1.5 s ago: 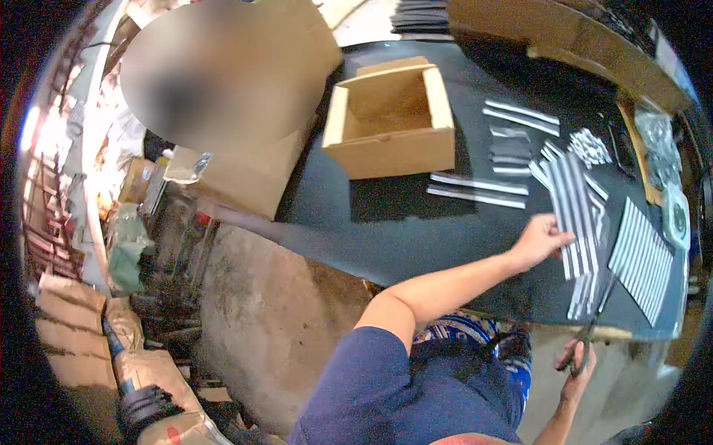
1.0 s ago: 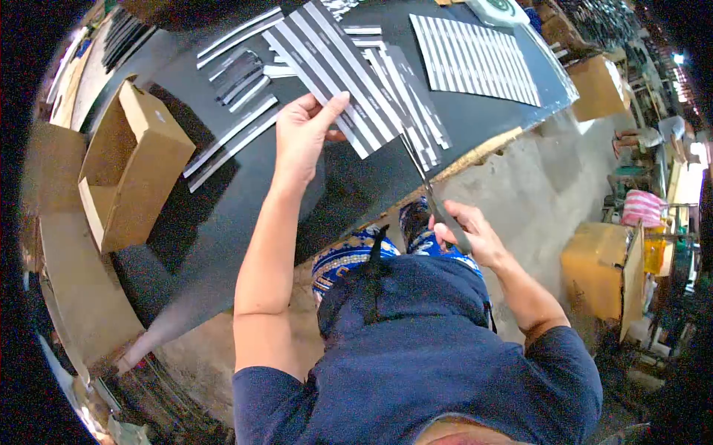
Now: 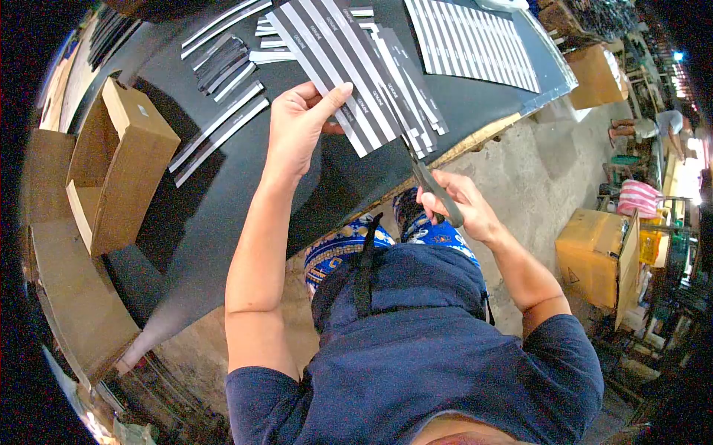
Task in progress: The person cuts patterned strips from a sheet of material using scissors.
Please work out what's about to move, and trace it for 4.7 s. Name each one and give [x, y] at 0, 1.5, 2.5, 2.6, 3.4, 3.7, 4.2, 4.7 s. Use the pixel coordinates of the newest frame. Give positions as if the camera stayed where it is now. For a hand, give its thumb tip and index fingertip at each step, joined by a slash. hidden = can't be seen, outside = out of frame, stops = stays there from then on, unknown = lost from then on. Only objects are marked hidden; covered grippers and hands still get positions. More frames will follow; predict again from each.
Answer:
black-and-white striped sheet: hidden [334, 73] [349, 76] [356, 81] [352, 82] [352, 82] [364, 95] [363, 94]
dark metal scissors: [419, 168] [422, 168] [421, 161] [423, 155] [422, 153] [421, 154] [421, 145] [420, 144]
right hand: [421, 197]/[429, 204] [422, 196]/[433, 208] [422, 189]/[431, 204] [420, 183]/[429, 196] [419, 178]/[431, 194] [418, 180]/[428, 192] [412, 159]/[423, 176] [412, 161]/[419, 174]

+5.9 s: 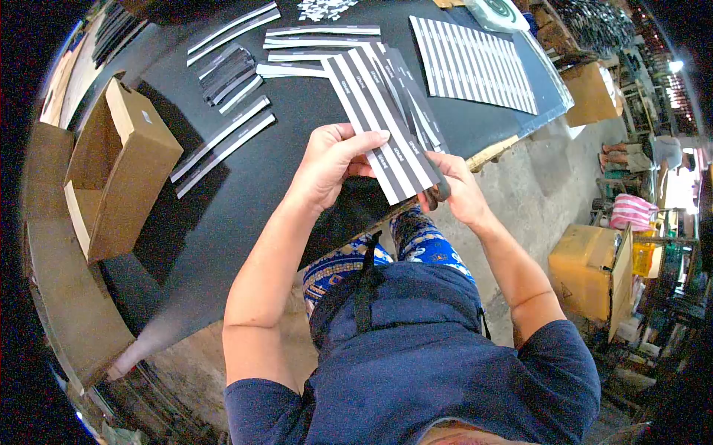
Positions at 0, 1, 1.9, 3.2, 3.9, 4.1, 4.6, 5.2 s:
black-and-white striped sheet: [380, 122] [369, 132] [383, 139] [393, 148] [386, 144] [384, 138] [387, 94] [359, 85]
dark metal scissors: [421, 152] [412, 156] [420, 156] [420, 145] [417, 141] [433, 144] [460, 118] [424, 196]
left hand: [384, 134]/[385, 138] [357, 106]/[364, 113] [366, 118]/[373, 126] [378, 124]/[382, 134] [373, 123]/[379, 132] [372, 117]/[373, 130] [382, 124]/[382, 129] [357, 106]/[357, 117]
right hand: [420, 173]/[415, 184] [410, 178]/[414, 195] [417, 180]/[416, 187] [422, 168]/[409, 168] [426, 164]/[419, 152] [425, 173]/[426, 151] [443, 148]/[442, 142] [419, 235]/[427, 232]

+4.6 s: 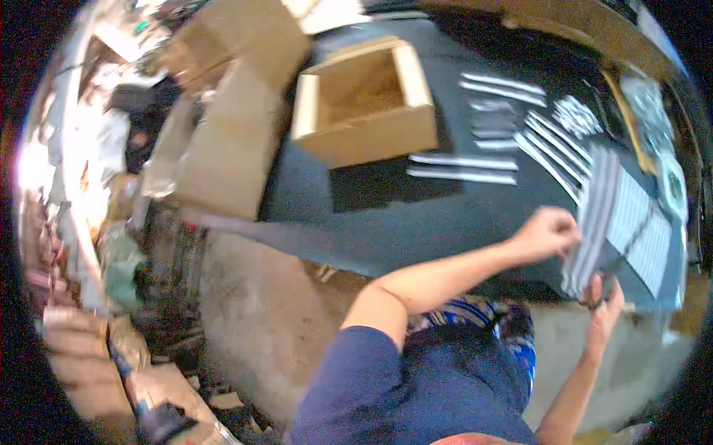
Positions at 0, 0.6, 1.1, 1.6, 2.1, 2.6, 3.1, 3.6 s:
black-and-white striped sheet: [592, 220] [583, 204] [582, 205] [582, 205] [580, 205] [580, 205] [585, 222] [585, 220]
dark metal scissors: [616, 265] [565, 303] [566, 299] [568, 298] [566, 299] [568, 299] [573, 293] [576, 290]
left hand: [578, 237]/[576, 241] [575, 216]/[570, 223] [575, 221]/[569, 228] [575, 220]/[570, 228] [574, 221]/[569, 229] [574, 221]/[570, 230] [577, 236]/[571, 242] [579, 232]/[573, 241]
right hand: [597, 278]/[597, 275] [548, 326]/[549, 330] [550, 317]/[551, 319] [555, 313]/[554, 324] [550, 317]/[552, 326] [553, 315]/[552, 324] [560, 306]/[556, 315] [564, 302]/[559, 312]

